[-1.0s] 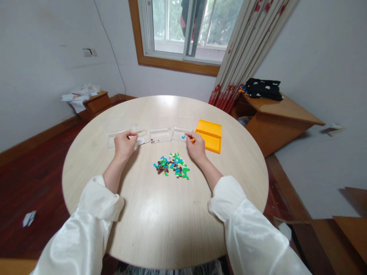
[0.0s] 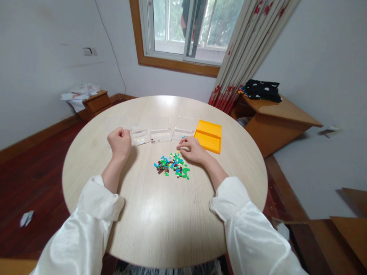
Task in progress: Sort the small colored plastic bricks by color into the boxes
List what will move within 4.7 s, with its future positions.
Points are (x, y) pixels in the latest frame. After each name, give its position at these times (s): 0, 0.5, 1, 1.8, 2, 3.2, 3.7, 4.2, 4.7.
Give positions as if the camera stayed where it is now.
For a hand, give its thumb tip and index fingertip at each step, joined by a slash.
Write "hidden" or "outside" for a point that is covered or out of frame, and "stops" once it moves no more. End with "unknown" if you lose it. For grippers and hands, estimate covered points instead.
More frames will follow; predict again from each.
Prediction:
small yellow brick: (177, 153) (177, 152) (176, 149) (169, 150) (166, 148) (138, 134) (139, 134) (141, 134) hidden
left hand: (126, 132)/(123, 139) (134, 134)/(130, 140) (159, 144)/(154, 151) (167, 151)/(167, 153) (164, 148)/(165, 150) (136, 134)/(137, 132) (137, 134)/(139, 133) (140, 134)/(141, 135) (145, 134)/(147, 136)
right hand: (181, 150)/(177, 150) (179, 151)/(178, 153) (177, 148)/(177, 150) (170, 150)/(169, 152) (170, 150)/(170, 153) (174, 155)/(171, 155) stops

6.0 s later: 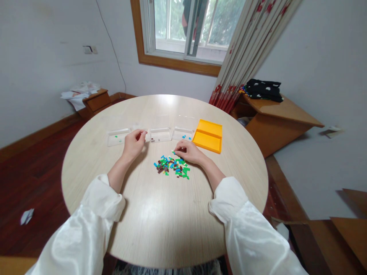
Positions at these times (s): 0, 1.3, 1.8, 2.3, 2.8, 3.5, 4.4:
small green brick: (174, 152) (174, 149) (168, 149) (168, 149) (134, 127) (117, 131) hidden
left hand: (144, 133)/(148, 135) (155, 137)/(154, 143) (169, 151)/(167, 151) (168, 150)/(166, 151) (134, 129)/(135, 128) (117, 134)/(117, 133) (125, 127)/(126, 127)
right hand: (176, 152)/(175, 154) (175, 148)/(174, 149) (170, 149)/(170, 150) (170, 149)/(169, 150) (173, 146)/(173, 147) (183, 152)/(178, 151) (179, 153)/(178, 155)

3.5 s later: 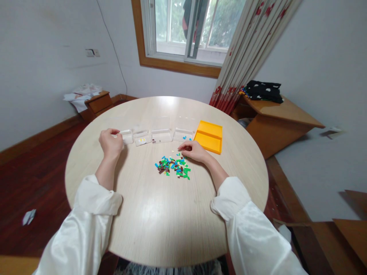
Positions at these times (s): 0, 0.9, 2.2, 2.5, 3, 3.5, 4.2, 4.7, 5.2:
small green brick: (119, 133) hidden (123, 141) (123, 141) (123, 141) (123, 141) hidden hidden hidden
small green brick: (178, 154) (178, 153) (173, 149) (171, 149) (171, 150) (150, 134) (117, 133) stops
left hand: (119, 135)/(119, 135) (127, 129)/(128, 129) (167, 148)/(168, 147) (169, 150)/(169, 150) (169, 150)/(170, 150) (149, 136)/(150, 137) (119, 132)/(119, 134) (119, 134)/(118, 135) (118, 134)/(118, 135)
right hand: (183, 153)/(178, 152) (179, 154)/(179, 156) (174, 149)/(173, 151) (171, 149)/(172, 151) (171, 149)/(171, 152) (174, 150)/(172, 151) stops

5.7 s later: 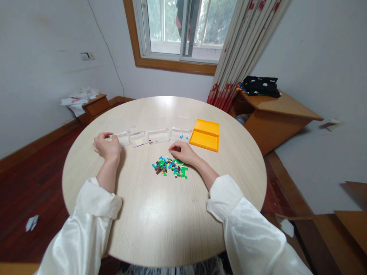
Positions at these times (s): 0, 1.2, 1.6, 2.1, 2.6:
left hand: (114, 138)/(113, 136) (114, 138)/(116, 136) (116, 137)/(118, 135) (118, 137)/(120, 135) (120, 137)/(121, 134)

